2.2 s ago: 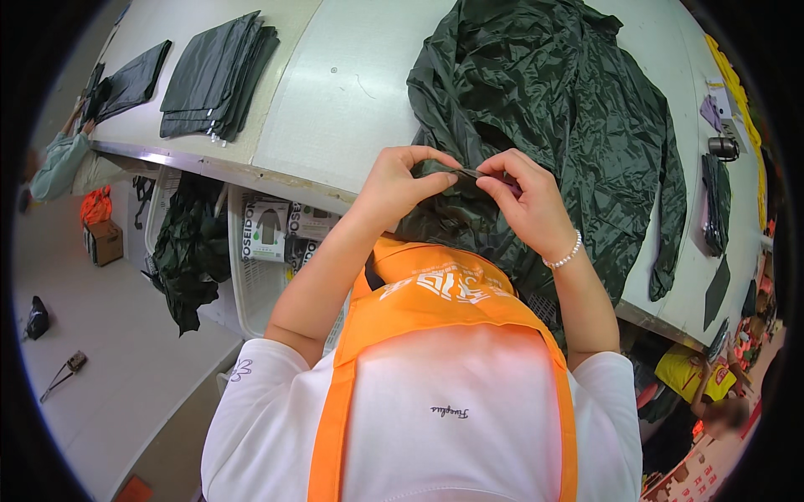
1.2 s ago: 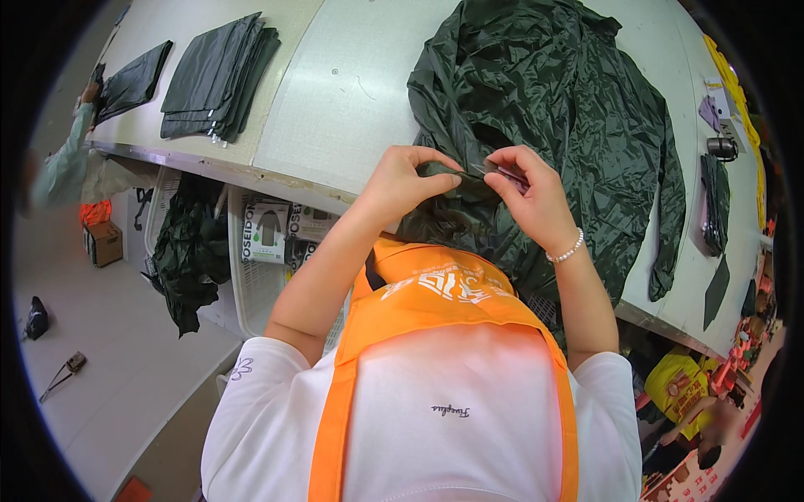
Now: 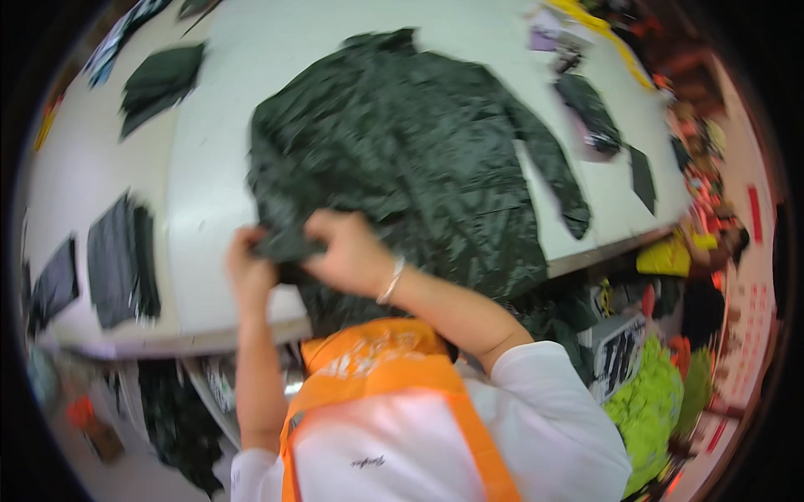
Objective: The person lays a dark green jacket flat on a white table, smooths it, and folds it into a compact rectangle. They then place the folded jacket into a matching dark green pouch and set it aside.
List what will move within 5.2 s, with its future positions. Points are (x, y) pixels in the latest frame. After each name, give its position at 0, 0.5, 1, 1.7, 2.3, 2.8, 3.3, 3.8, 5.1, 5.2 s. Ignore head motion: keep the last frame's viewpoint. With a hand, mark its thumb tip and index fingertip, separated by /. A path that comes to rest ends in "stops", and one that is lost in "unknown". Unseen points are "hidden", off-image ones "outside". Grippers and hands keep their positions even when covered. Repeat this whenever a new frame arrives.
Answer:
dark green jacket: (408, 182) (444, 178) (409, 189) (363, 214) (337, 223) (398, 200) (450, 209) (526, 199) (543, 199) (541, 199)
small pink thread snips: (350, 253) (349, 256) (347, 260) (359, 269) (327, 279) (349, 273) (585, 231) (579, 232) (602, 224) (596, 224)
left hand: (265, 244)/(262, 239) (313, 262)/(301, 252) (266, 252)/(256, 252) (299, 285)/(288, 290) (285, 296)/(271, 303) (219, 300)/(210, 295) (473, 260)/(466, 233) (568, 219)/(559, 205) (572, 218)/(568, 223) (574, 219)/(572, 225)
right hand: (301, 254)/(307, 238) (332, 223)/(334, 208) (331, 281)/(344, 258) (352, 281)/(355, 261) (312, 292)/(316, 281) (337, 289)/(348, 269) (580, 229)/(590, 225) (573, 236)/(570, 219) (589, 225)/(592, 217) (586, 224)/(589, 217)

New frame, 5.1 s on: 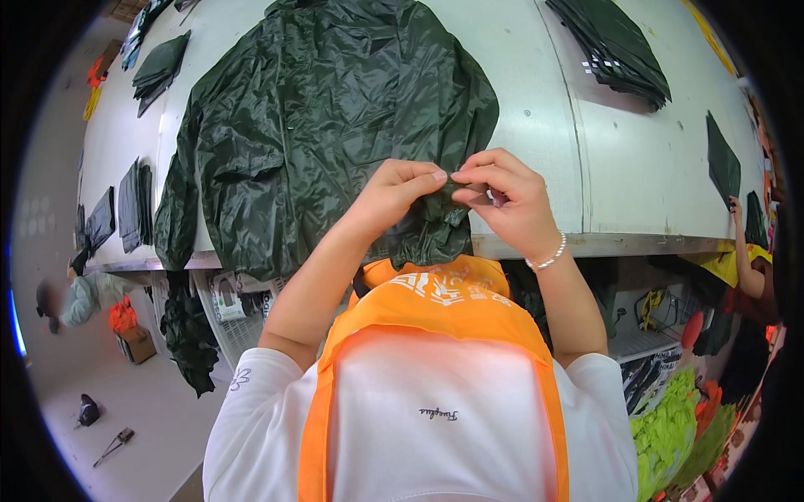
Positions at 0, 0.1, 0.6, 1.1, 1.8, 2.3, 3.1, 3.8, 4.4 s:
dark green jacket: (329, 151) (329, 150) (326, 154) (328, 154) (322, 156) (316, 153) (326, 161) (328, 171) (326, 173)
small pink thread snips: (494, 195) (495, 193) (501, 178) (487, 194) (467, 217) (453, 233) (591, 183) (565, 216) (523, 215)
left hand: (440, 177)/(448, 185) (443, 180)/(450, 189) (450, 195)/(447, 190) (458, 198)/(454, 190) (467, 168)/(464, 156) (402, 125)/(390, 107) (404, 171)/(404, 166) (463, 185)/(451, 182) (472, 190)/(454, 189)
right hand: (460, 192)/(458, 177) (470, 190)/(470, 178) (488, 185)/(496, 174) (476, 199)/(484, 191) (447, 202)/(455, 175) (426, 234)/(442, 227) (573, 180)/(582, 166) (538, 219)/(558, 196) (508, 217)/(517, 203)

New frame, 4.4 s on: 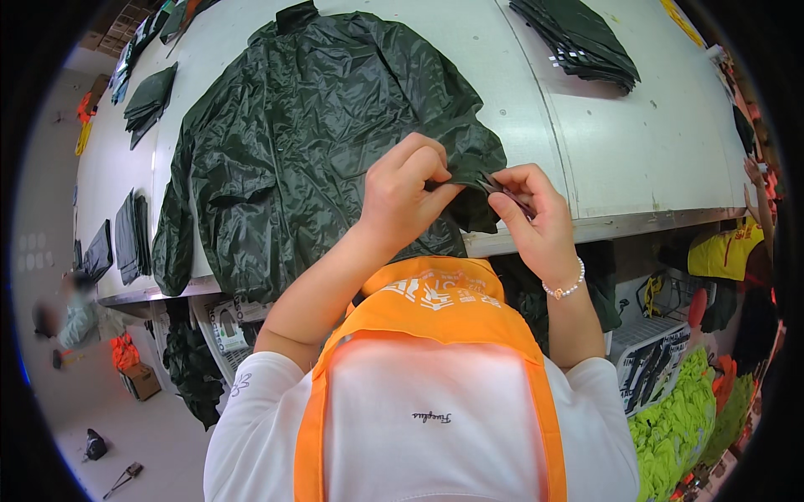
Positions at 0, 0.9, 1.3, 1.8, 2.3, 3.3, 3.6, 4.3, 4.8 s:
dark green jacket: (317, 176) (327, 159) (342, 165) (348, 187) (346, 190) (335, 185) (321, 191) (285, 212) (315, 203)
small pink thread snips: (505, 196) hidden hidden (557, 174) (504, 208) (377, 288) (342, 302) (338, 291) (397, 278)
left hand: (454, 179)/(436, 179) (305, 256)/(279, 236) (316, 205)/(289, 189) (298, 140)/(272, 132) (317, 263)/(292, 240) (319, 299)/(319, 302) (312, 300)/(312, 300) (298, 302)/(301, 299) (292, 288)/(297, 288)
right hand: (491, 200)/(497, 186) (416, 255)/(407, 228) (424, 204)/(414, 179) (549, 169)/(574, 158) (478, 314)/(471, 293) (383, 292)/(384, 275) (351, 304)/(352, 290) (344, 290)/(351, 272) (397, 270)/(403, 273)

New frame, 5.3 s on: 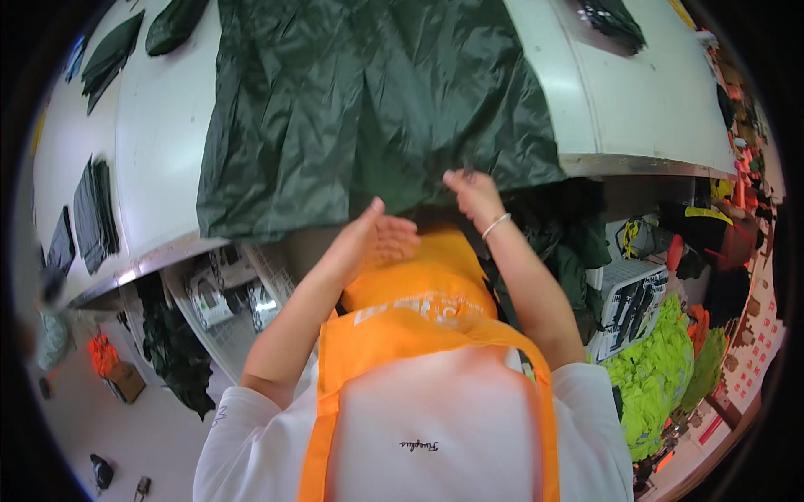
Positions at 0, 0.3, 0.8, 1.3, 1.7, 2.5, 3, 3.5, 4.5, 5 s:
dark green jacket: (371, 82) (397, 83) (380, 83) (377, 42) (447, 115) (448, 328) (173, 108) (221, 117) (222, 102) (265, 71)
small pink thread snips: (467, 176) (544, 117) (607, 71) (623, 63) stops
left hand: (381, 200)/(405, 221) (402, 90)/(383, 64) (365, 225)/(350, 189) (470, 30)/(433, 23) (626, 260)/(603, 189) (210, 423)/(167, 376) (146, 290)/(127, 287) (202, 216)/(176, 204) (137, 206)/(129, 219) (149, 199)/(132, 194)
right hand: (446, 176)/(453, 188) (467, 259)/(466, 252) (610, 77)/(613, 75) (488, 74)/(472, 69) (470, 77)/(468, 69) unknown

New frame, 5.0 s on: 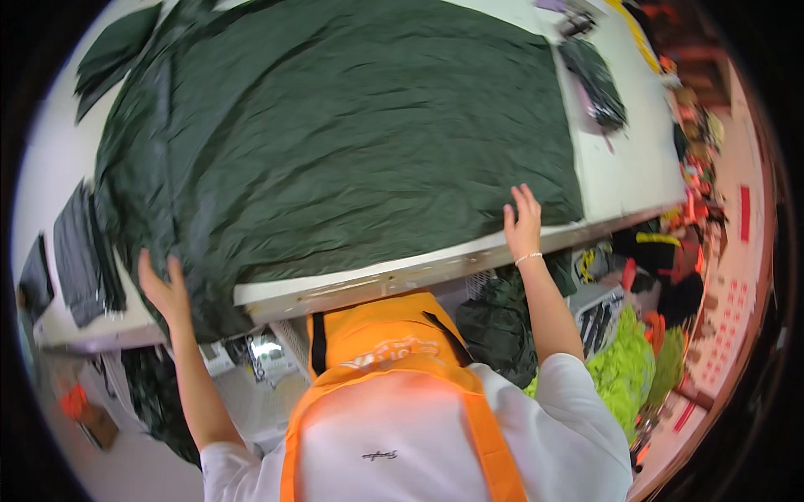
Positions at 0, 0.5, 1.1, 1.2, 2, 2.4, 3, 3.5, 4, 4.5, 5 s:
dark green jacket: (352, 144) (420, 133) (432, 143) (385, 155) (427, 100) (444, 70) (443, 76) (454, 115) (387, 162) (347, 192) (357, 153)
left hand: (175, 262)/(149, 252) (215, 291)/(205, 264) (254, 356)/(223, 310) (237, 342)/(210, 312) (229, 38)/(209, 49) (189, 29)/(165, 51) (221, 12)/(202, 12) (310, 111)/(293, 82) (207, 332)/(194, 349) (190, 332)/(196, 319) (100, 297)/(124, 287)
right hand: (511, 209)/(517, 191) (606, 165)/(604, 161) (589, 211)/(589, 205) (590, 189)/(589, 183) (570, 59)/(576, 63) (600, 36)/(591, 37) (576, 23)/(576, 23) (538, 138)/(549, 117) (546, 247)/(547, 218) (551, 260)/(538, 237) (576, 147)/(571, 148)

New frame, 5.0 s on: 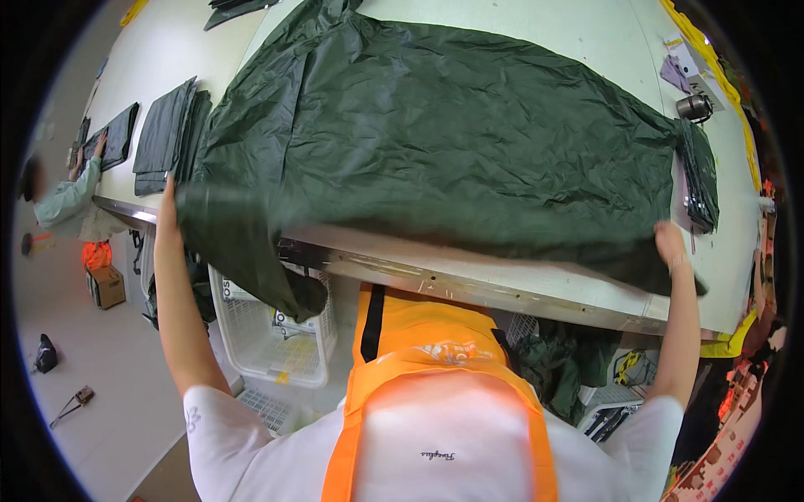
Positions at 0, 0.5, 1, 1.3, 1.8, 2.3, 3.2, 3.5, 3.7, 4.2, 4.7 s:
dark green jacket: (446, 151) (425, 125) (402, 118) (410, 120) (425, 122) (447, 122) (484, 122) (484, 120) (483, 124) (452, 126) (435, 115)
left hand: (171, 177)/(196, 180) (226, 171)/(215, 170) (230, 177)/(221, 168) (231, 176)/(223, 172) (232, 173)/(224, 169) (229, 180)/(229, 151) (382, 151)/(377, 111) (383, 148)/(377, 108) (385, 147)/(378, 108) (390, 147)/(382, 108) (392, 147)/(382, 107)
right hand: (658, 231)/(654, 232) (540, 198)/(548, 172) (440, 210)/(442, 214) (459, 245)/(450, 243) (308, 287)/(324, 299) (544, 148)/(568, 131) (575, 210)/(576, 209) (620, 199)/(618, 197) (612, 204)/(608, 209) (605, 206)/(607, 215) (650, 232)/(643, 226)

